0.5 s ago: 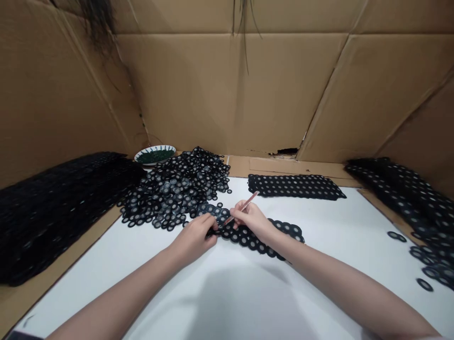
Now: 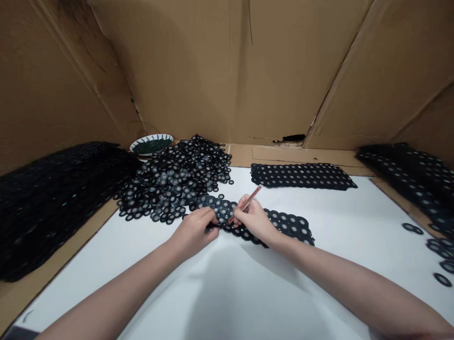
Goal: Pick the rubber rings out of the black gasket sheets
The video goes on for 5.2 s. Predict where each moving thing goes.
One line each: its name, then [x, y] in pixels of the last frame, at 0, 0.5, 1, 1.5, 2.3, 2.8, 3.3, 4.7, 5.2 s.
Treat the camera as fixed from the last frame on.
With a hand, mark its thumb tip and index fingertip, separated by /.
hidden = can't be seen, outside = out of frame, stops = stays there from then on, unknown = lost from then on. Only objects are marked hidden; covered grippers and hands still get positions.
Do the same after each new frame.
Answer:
black perforated rubber gasket sheet: [253, 222] [252, 224] [251, 224] [253, 228] [253, 227] [249, 231] [250, 232] [247, 235] [248, 239]
thin rose-gold metal picking tool: [244, 205] [238, 207] [242, 209] [256, 213] [249, 209] [255, 209] [256, 210] [251, 212] [250, 211]
left hand: [212, 227]/[215, 228] [215, 227]/[216, 229] [216, 226]/[223, 226] [222, 232]/[220, 234] [223, 237]/[223, 238] [222, 245]/[228, 242] [222, 237]/[225, 240] [219, 236]/[223, 237] [220, 239]/[226, 240]
right hand: [234, 211]/[240, 206] [231, 214]/[235, 212] [235, 212]/[239, 210] [246, 219]/[250, 215] [241, 222]/[244, 222] [245, 219]/[250, 217] [246, 220]/[248, 218] [240, 220]/[244, 216] [239, 223]/[242, 219]

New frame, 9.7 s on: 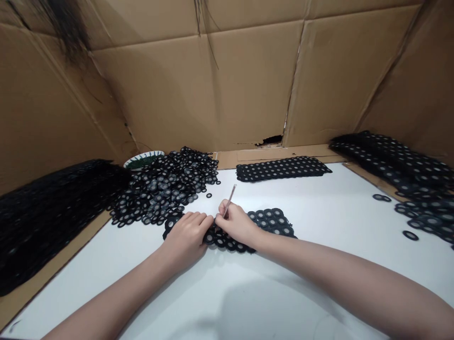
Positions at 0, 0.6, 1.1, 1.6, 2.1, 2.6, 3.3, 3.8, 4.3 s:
thin rose-gold metal picking tool: [228, 205] [227, 206] [228, 205] [225, 203] [227, 201] [226, 203] [233, 203] [232, 202] [237, 200]
left hand: [202, 234]/[209, 234] [205, 236]/[211, 233] [204, 233]/[210, 231] [202, 228]/[211, 225] [203, 230]/[212, 227] [205, 232]/[211, 228] [203, 236]/[209, 227] [200, 230]/[205, 229] [204, 230]/[209, 226]
right hand: [220, 217]/[221, 216] [219, 217]/[222, 216] [219, 216]/[222, 216] [219, 215]/[219, 212] [220, 212]/[222, 211] [218, 215]/[219, 214] [224, 208]/[228, 204] [224, 210]/[228, 204] [228, 204]/[233, 201]

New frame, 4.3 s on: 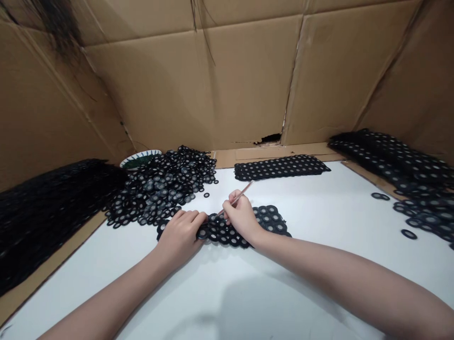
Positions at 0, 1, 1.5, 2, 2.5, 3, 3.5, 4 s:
left hand: [200, 231]/[206, 226] [200, 231]/[197, 234] [201, 230]/[196, 236] [203, 232]/[200, 240] [201, 236]/[200, 240] [200, 239]/[201, 243] [200, 238]/[199, 241] [200, 236]/[192, 238]
right hand: [225, 204]/[230, 201] [225, 203]/[229, 202] [224, 204]/[228, 201] [223, 205]/[226, 203] [222, 208]/[225, 206] stops

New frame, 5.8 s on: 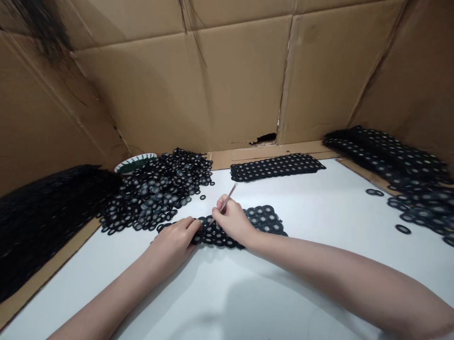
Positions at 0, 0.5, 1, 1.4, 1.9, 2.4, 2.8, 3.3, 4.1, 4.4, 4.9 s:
left hand: [187, 238]/[198, 234] [190, 228]/[202, 225] [187, 229]/[201, 225] [184, 223]/[197, 220] [191, 231]/[201, 224] [191, 234]/[201, 231] [192, 234]/[193, 234] [194, 236]/[192, 239] [195, 238]/[198, 239] stops

